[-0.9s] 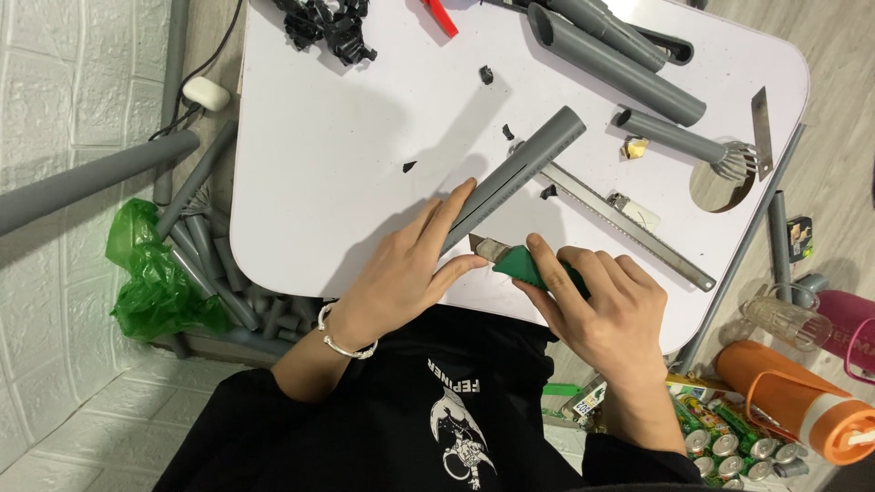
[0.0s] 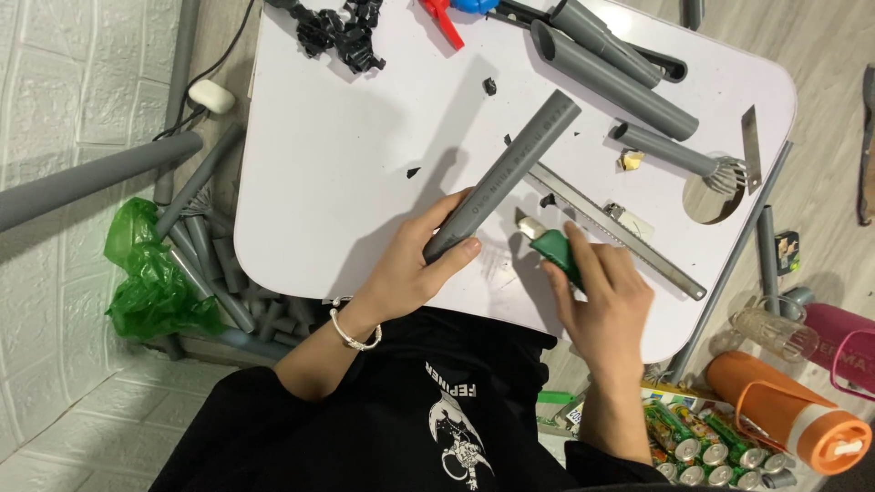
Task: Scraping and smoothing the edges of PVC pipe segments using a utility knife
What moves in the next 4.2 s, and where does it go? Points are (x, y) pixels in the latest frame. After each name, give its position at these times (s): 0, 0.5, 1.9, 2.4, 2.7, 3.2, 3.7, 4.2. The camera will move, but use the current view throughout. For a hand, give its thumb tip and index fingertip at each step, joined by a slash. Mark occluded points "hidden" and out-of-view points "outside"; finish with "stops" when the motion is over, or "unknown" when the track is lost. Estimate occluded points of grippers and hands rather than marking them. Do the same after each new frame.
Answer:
slit gray PVC pipe segment: (500, 178) (500, 168) (452, 182) stops
green utility knife: (558, 250) (535, 236) stops
left hand: (479, 243)/(484, 197) (437, 202)/(479, 188) (562, 399)/(572, 373) (493, 320)/(499, 265) (425, 377)/(446, 350) (321, 332)/(350, 308) (352, 357)/(385, 341) (356, 334)/(380, 309)
right hand: (547, 257)/(566, 229) (529, 253)/(541, 223) (515, 436)/(526, 328) (588, 422)/(479, 321) (481, 390)/(465, 347) (525, 377)/(517, 343) (500, 394)/(511, 354) (513, 358)/(500, 339)

